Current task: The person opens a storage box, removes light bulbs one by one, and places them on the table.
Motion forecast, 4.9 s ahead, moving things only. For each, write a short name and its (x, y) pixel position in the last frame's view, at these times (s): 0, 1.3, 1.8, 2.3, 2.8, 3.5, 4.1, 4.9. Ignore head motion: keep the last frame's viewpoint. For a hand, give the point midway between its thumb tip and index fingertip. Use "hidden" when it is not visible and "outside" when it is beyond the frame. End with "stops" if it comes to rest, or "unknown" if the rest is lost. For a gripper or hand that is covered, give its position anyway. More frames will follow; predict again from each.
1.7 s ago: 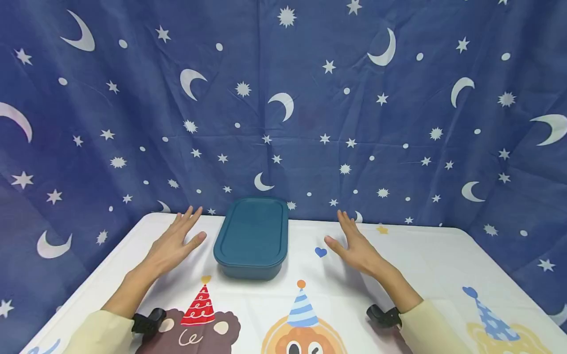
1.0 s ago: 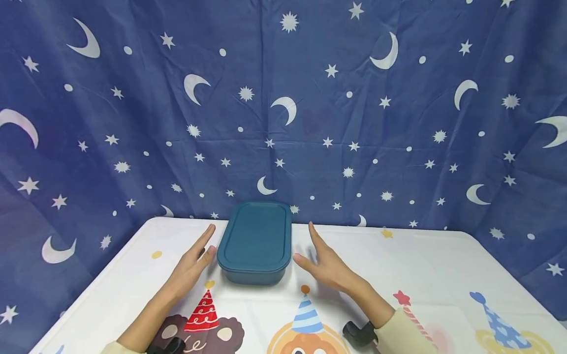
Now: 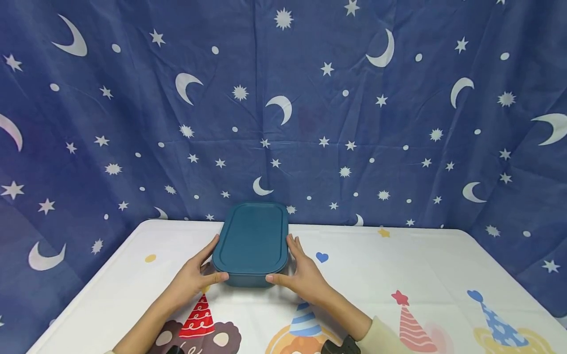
teal box lid: (252, 238) (245, 227) (229, 224) (210, 226) (195, 230) (172, 236) (159, 240) (159, 254)
left hand: (223, 253) (215, 243) (197, 242) (176, 246) (158, 253) (131, 259) (117, 266) (118, 277)
right hand: (277, 254) (270, 243) (254, 241) (235, 243) (218, 248) (193, 250) (176, 254) (177, 268)

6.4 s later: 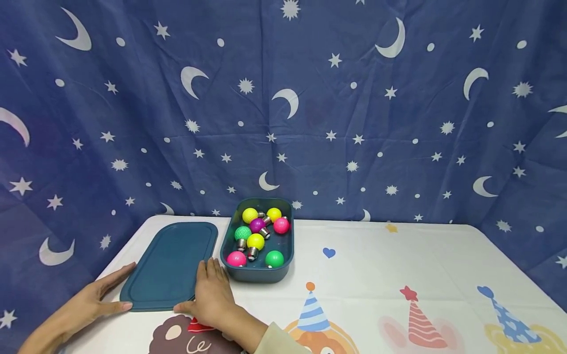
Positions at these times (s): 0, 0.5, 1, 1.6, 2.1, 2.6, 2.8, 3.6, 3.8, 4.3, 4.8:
pink light bulb: (237, 260) (237, 260) (237, 260) (237, 260) (237, 260) (237, 260) (237, 260) (238, 255) (240, 255) (240, 253) (258, 231)
left hand: (133, 281) (121, 261) (153, 246) (214, 242) (234, 248) stops
right hand: (187, 283) (178, 283) (201, 267) (244, 243) (243, 248) (239, 259) (238, 260) (234, 252) (235, 253) (236, 251) (254, 228)

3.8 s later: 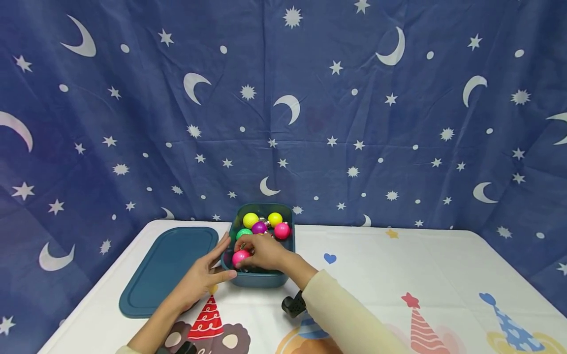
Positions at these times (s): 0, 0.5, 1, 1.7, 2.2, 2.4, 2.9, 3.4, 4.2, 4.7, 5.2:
pink light bulb: (241, 260) (241, 258) (259, 236) (280, 221) (303, 218) (309, 223) (310, 234) stops
right hand: (235, 258) (236, 256) (255, 233) (278, 217) (301, 214) (307, 219) (308, 228) (309, 227) (311, 227) stops

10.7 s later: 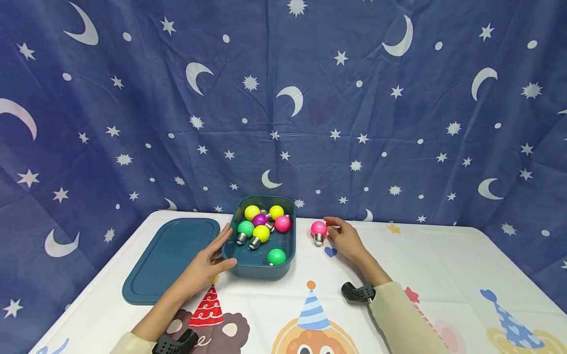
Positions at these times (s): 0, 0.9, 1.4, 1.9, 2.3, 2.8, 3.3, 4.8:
green light bulb: (276, 258) (276, 258) (276, 258) (276, 258) (273, 256) (255, 254) (238, 258) (263, 230)
right hand: (326, 223) (332, 213) (311, 208) (274, 230) (267, 237) (254, 241) (238, 256) (257, 226)

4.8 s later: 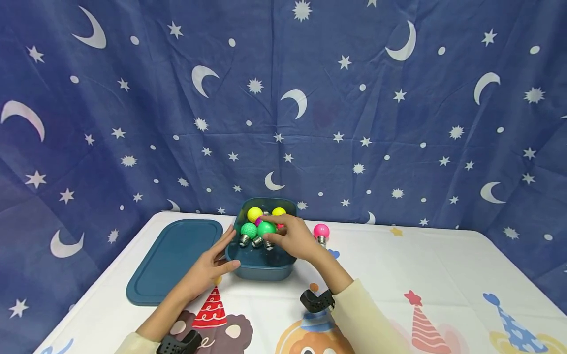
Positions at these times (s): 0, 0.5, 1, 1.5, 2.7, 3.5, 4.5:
green light bulb: (267, 232) (295, 217) (327, 216) (341, 219) (342, 234) stops
right hand: (261, 228) (292, 213) (323, 211) (339, 213) (340, 228) (340, 228) (345, 224)

